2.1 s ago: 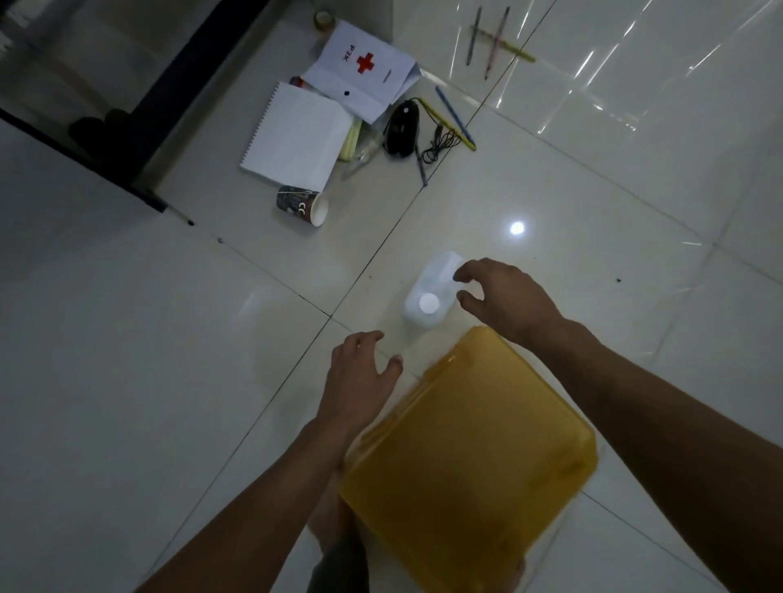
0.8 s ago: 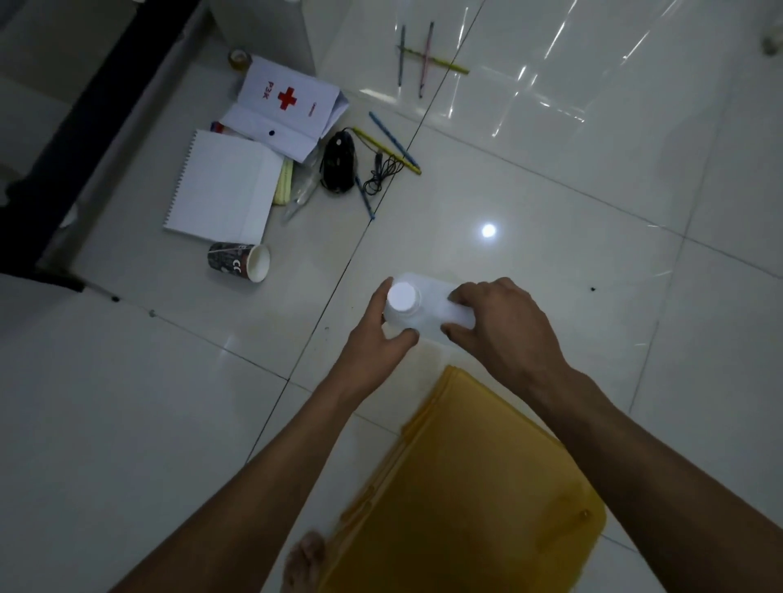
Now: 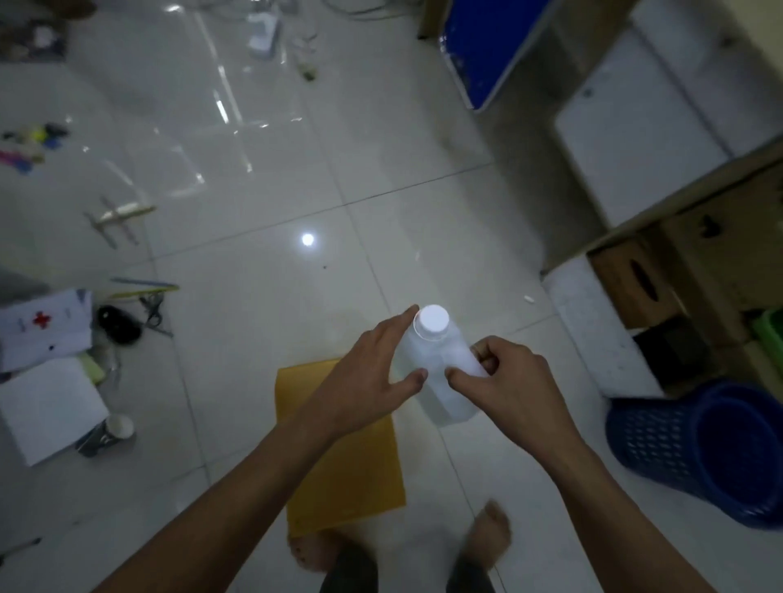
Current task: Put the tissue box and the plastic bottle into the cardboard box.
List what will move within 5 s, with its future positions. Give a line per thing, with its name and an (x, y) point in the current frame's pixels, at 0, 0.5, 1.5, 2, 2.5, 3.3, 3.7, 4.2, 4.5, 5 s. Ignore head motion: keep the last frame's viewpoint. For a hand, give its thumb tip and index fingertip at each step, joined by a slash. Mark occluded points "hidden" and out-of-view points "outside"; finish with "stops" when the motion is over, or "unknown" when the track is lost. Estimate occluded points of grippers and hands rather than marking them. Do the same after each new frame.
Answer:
white plastic bottle: (440, 369) outside outside (732, 348) (701, 357) (645, 356) (637, 359) (641, 365) stops
left hand: (430, 369)/(416, 305) outside (761, 328)/(740, 299) (685, 323)/(692, 300) (654, 335)/(662, 316) (653, 332)/(656, 314) (650, 332)/(657, 313) (651, 333)/(658, 314) (652, 337)/(656, 319) (777, 335)/(765, 326)
right hand: (448, 372)/(467, 373) outside outside (755, 357)/(753, 352) (724, 365)/(723, 358) (667, 364)/(665, 354) (658, 364)/(658, 363) (659, 399)/(667, 382) (682, 365)/(678, 359) outside

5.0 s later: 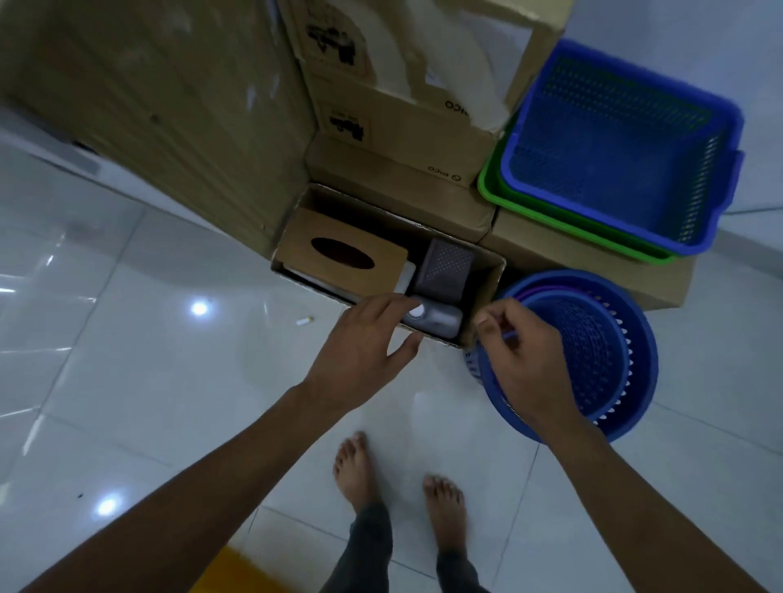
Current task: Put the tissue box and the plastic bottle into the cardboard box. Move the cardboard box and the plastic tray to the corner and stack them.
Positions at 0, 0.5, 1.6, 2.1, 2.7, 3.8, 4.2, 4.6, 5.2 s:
left hand: (416, 335)/(415, 305) (352, 461)/(341, 440) outside outside outside outside outside outside outside
right hand: (482, 314)/(476, 327) (470, 401)/(490, 417) outside outside outside outside outside outside outside

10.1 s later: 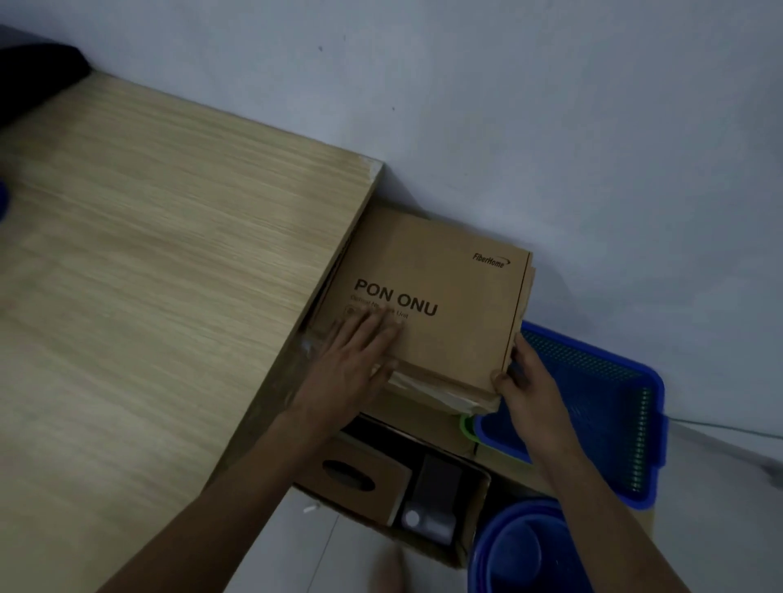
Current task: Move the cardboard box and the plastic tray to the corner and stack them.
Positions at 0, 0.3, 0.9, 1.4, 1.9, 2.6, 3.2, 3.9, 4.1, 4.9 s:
flat PON ONU cardboard box: (425, 297) (412, 294) (416, 285) (418, 287) (417, 290) (418, 290) (438, 326) hidden hidden hidden
left hand: (395, 360)/(399, 321) (369, 346)/(379, 311) (372, 333)/(385, 299) (370, 334)/(383, 299) (371, 336)/(384, 302) (372, 340)/(379, 306) (398, 536)/(403, 498) outside unknown
right hand: (495, 370)/(510, 329) (475, 361)/(493, 320) (477, 354)/(495, 320) (479, 354)/(499, 321) (477, 356)/(498, 323) (479, 354)/(500, 325) (559, 504)/(542, 474) outside unknown

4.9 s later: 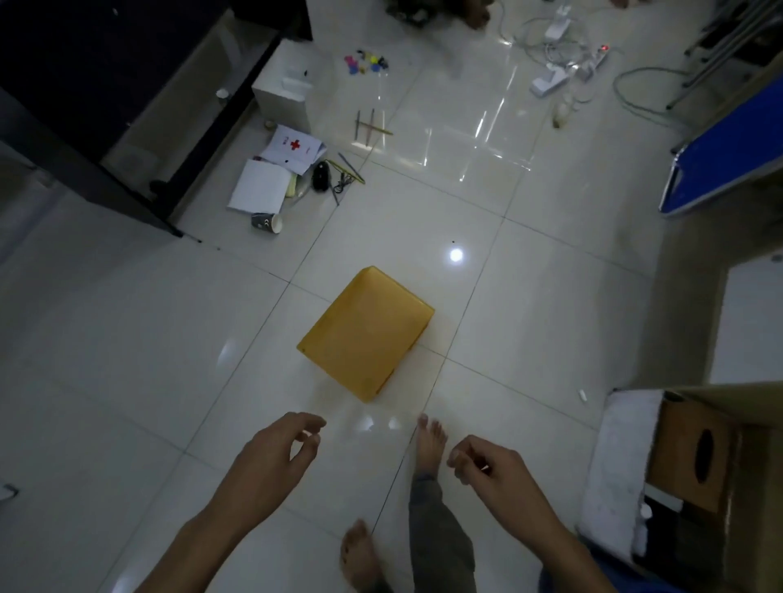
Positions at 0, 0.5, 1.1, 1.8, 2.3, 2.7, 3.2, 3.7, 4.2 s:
yellow plastic tray: (367, 333) (367, 333) (367, 333) (361, 327) (358, 325) (349, 326) (346, 330) (352, 335) (355, 317)
left hand: (317, 436)/(328, 425) (318, 338)/(315, 336) (323, 357)/(313, 362) (309, 338)/(303, 334) (342, 372)/(347, 378) (323, 358)/(321, 355) (303, 341)/(299, 342) (304, 351)/(316, 343) (312, 323)/(321, 322)
right hand: (452, 454)/(447, 463) (444, 289)/(437, 291) (400, 286)/(399, 283) (407, 315)/(411, 298) (351, 280)/(348, 273) (355, 280)/(358, 280) (368, 276)/(363, 289) (359, 286)/(362, 300) (379, 282)/(378, 296)

